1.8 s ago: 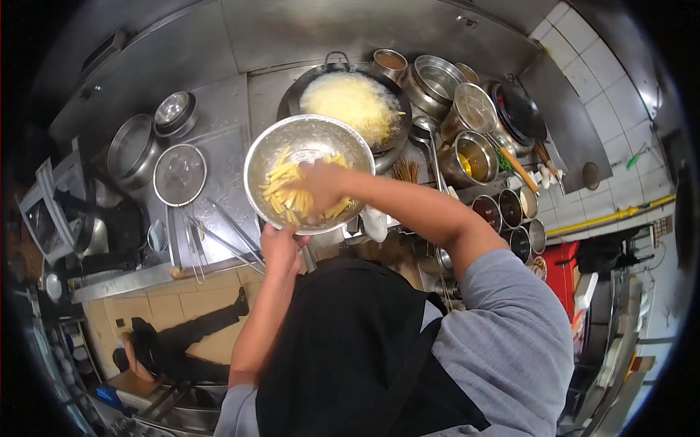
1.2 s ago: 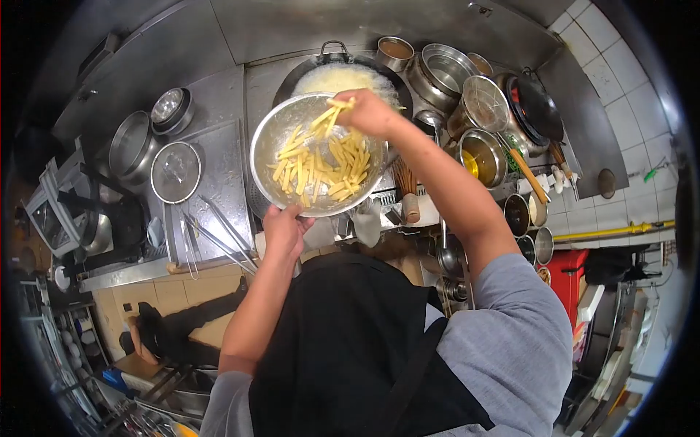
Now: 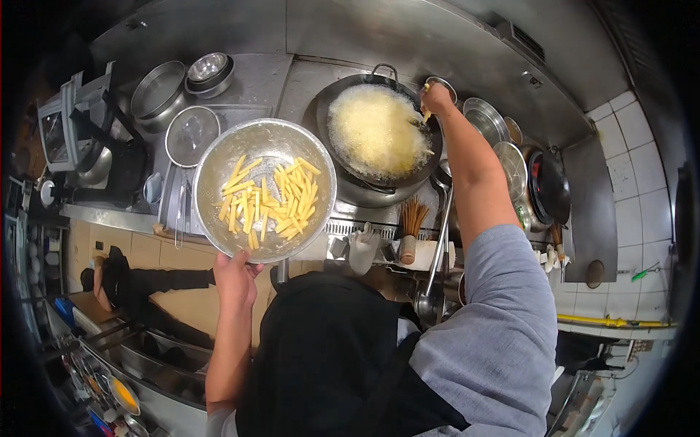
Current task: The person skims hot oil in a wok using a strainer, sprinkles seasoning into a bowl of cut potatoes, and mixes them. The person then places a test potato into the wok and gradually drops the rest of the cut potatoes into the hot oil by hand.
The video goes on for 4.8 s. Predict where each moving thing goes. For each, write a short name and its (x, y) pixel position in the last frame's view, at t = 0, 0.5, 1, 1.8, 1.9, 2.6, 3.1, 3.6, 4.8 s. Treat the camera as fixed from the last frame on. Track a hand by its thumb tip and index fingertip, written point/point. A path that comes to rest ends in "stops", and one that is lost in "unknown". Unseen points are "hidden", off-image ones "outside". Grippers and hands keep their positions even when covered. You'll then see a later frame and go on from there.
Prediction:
steel colander bowl: (265, 190) (245, 201) (242, 204) (262, 187) (271, 187) (307, 172) (284, 166) (252, 177) (241, 206)
handful of potato strips: hidden hidden hidden (259, 207) (267, 204) (331, 142) (407, 110) (404, 92) (416, 102)
left hand: (244, 248)/(239, 237) (230, 260)/(225, 249) (227, 259)/(223, 246) (251, 233)/(248, 222) (257, 232)/(254, 222) (280, 217)/(278, 206) (261, 216)/(257, 206) (237, 233)/(231, 224) (224, 258)/(222, 245)
right hand: (420, 96)/(426, 102) (429, 90)/(431, 90) (393, 26)/(399, 26) (271, 227)/(262, 192) (274, 219)/(269, 195) (324, 145)/(322, 134) (401, 108)/(405, 110) (404, 88)/(402, 83) (412, 85)/(410, 87)

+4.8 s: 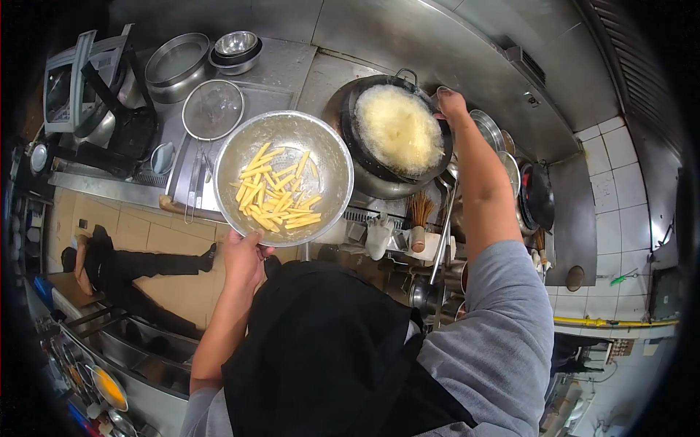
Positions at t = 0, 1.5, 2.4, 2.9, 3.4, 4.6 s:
steel colander bowl: (283, 178) (340, 163) (291, 163) (291, 165) (288, 167) (283, 174)
handful of potato strips: hidden (422, 119) (428, 135) (439, 127) (450, 113) hidden
left hand: (259, 230)/(256, 217) (308, 204)/(304, 194) (269, 213)/(263, 203) (266, 214)/(262, 205) (268, 217)/(261, 207) (266, 224)/(261, 214)
right hand: (437, 92)/(434, 93) (414, 125)/(414, 121) (423, 140)/(431, 141) (434, 132)/(437, 136) (451, 114)/(448, 111) (375, 107)/(371, 86)

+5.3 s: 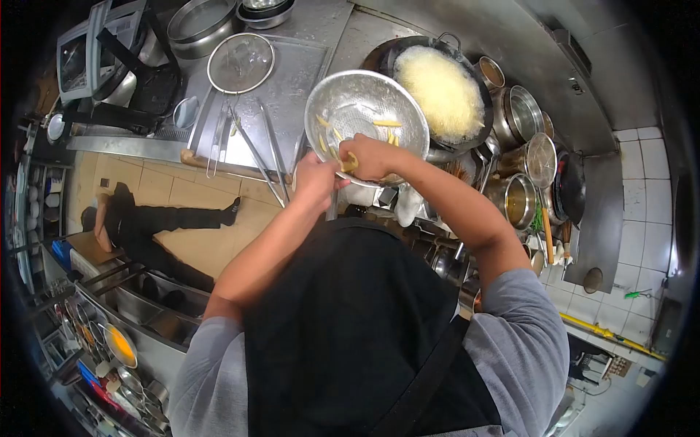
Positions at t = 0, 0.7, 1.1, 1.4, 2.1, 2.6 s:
steel colander bowl: (366, 128) (384, 98) (359, 104) (345, 107) (333, 114) (329, 120)
handful of potato strips: (350, 163) (438, 74) (456, 69) (459, 59) (430, 65) (445, 106)
left hand: (338, 160)/(335, 150) (354, 135)/(351, 126) (329, 145)/(325, 137) (319, 153)/(313, 144) (305, 169)/(300, 162) (296, 172)/(293, 163)
right hand: (353, 172)/(348, 159) (431, 60)/(423, 57) (456, 63)/(460, 64) (459, 45)/(457, 49) (425, 60)/(423, 56) (446, 96)/(443, 94)

